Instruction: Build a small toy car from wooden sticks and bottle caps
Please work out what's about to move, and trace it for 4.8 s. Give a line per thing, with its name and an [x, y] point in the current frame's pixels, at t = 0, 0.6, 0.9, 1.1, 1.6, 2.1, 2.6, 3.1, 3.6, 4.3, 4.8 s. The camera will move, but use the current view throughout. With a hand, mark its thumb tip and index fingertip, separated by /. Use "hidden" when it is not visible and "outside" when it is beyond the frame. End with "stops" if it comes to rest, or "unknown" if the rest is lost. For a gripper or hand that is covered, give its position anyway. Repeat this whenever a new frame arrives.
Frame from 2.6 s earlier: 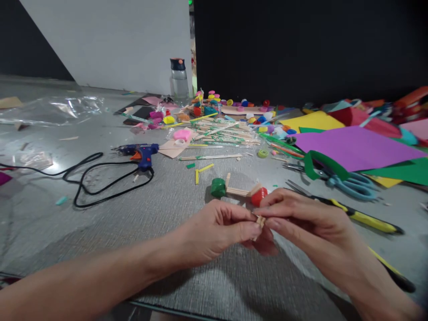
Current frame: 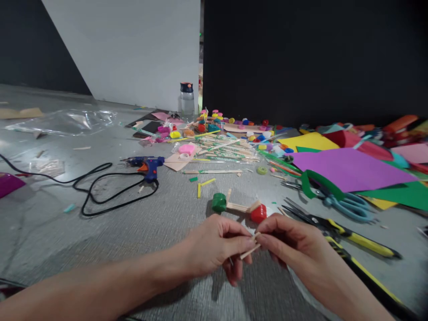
short wooden stick: [255, 236] [249, 222] [253, 231] [253, 231] [255, 237] [257, 235] [267, 241] [262, 243] [266, 237] [243, 238] [247, 239]
short wooden stick: [250, 251] [272, 240] [250, 247] [248, 248] [253, 244] [258, 239] [266, 245] hidden hidden [250, 252] [250, 252]
short wooden stick: hidden [255, 229] [256, 232] [256, 232] hidden hidden hidden hidden [267, 239] [245, 241] hidden
left hand: [263, 244]/[251, 262] [263, 231]/[256, 246] [266, 239]/[262, 254] [264, 244]/[261, 256] [262, 251]/[259, 263] [262, 254]/[260, 253] [268, 256]/[262, 265] [271, 254]/[262, 266] [266, 245]/[259, 263] [240, 245]/[233, 243] [243, 242]/[235, 245]
right hand: [256, 235]/[256, 246] [274, 226]/[279, 239] [251, 232]/[258, 246] [252, 230]/[254, 238] [252, 233]/[252, 240] [260, 227]/[262, 236] [266, 236]/[270, 242] [265, 238]/[269, 249] [266, 238]/[267, 256] [257, 240]/[254, 245] [259, 242]/[257, 252]

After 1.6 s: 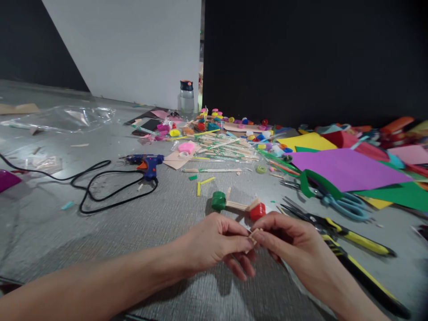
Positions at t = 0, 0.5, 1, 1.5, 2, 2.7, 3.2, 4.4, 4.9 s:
short wooden stick: [254, 235] [256, 233] [266, 238] [261, 240] [265, 235] [243, 236] [246, 237] [261, 241] hidden
short wooden stick: [253, 241] [258, 237] [266, 243] hidden hidden [249, 250] [249, 250] [249, 250] hidden
short wooden stick: hidden hidden hidden hidden [267, 237] [244, 239] hidden hidden hidden
left hand: [262, 248]/[258, 260] [261, 252]/[260, 250] [268, 253]/[262, 262] [270, 251]/[261, 264] [265, 242]/[258, 260] [239, 243]/[232, 241] [243, 240]/[234, 243] [254, 248]/[252, 246] unknown
right hand: [252, 231]/[251, 238] [260, 225]/[261, 233] [266, 233]/[269, 239] [264, 236]/[268, 247] [266, 235]/[266, 253] [256, 238]/[253, 243] [258, 240]/[256, 250] unknown

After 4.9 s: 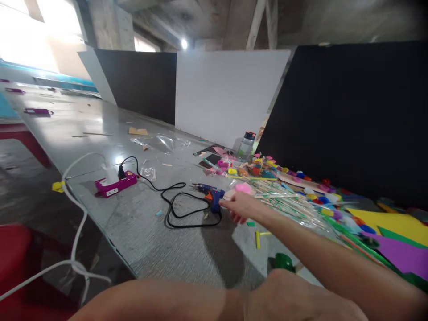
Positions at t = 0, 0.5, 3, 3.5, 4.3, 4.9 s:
blue hot glue gun: [213, 194] [227, 181] outside outside outside outside
right hand: [224, 199]/[225, 211] [225, 182]/[225, 186] outside outside outside [401, 319]/outside

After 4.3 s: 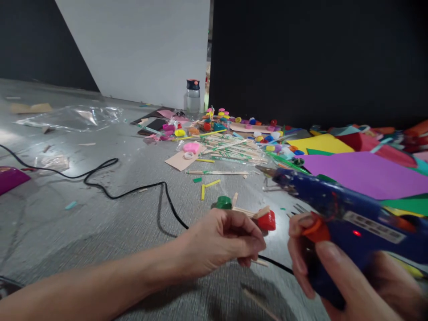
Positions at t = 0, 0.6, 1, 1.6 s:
blue hot glue gun: [348, 218] [317, 207] [310, 210] [331, 208]
left hand: [269, 247]/[261, 250] [271, 263]/[271, 269] outside unknown
right hand: [302, 242]/[299, 266] [292, 221]/[289, 226] [283, 223]/[292, 236] [303, 221]/[299, 234]

